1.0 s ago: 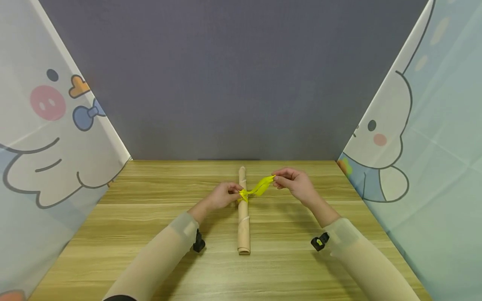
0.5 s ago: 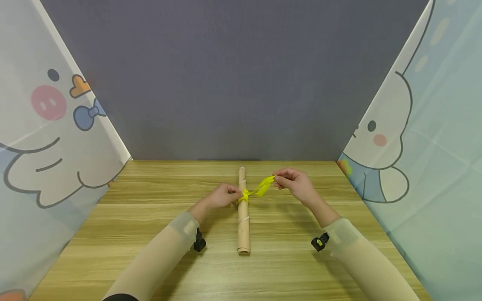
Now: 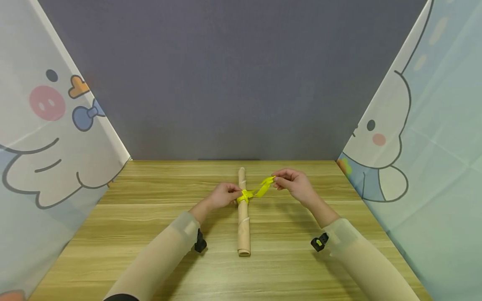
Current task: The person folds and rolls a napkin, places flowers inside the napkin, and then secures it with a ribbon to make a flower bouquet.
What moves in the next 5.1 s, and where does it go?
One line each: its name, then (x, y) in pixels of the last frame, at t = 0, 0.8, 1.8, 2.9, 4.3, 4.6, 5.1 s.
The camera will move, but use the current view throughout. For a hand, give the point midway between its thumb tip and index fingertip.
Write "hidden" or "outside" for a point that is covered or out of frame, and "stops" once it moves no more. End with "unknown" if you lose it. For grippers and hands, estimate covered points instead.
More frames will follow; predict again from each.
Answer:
left hand: (241, 197) (240, 200) (244, 206) (219, 202) (220, 205) (223, 201) (225, 210)
right hand: (275, 179) (274, 179) (273, 181) (282, 189) (274, 194) stops

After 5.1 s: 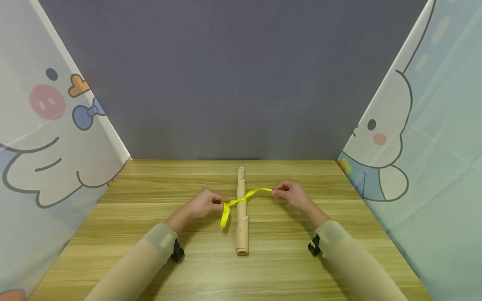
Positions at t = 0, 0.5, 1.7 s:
left hand: (226, 209) (225, 204) (218, 215)

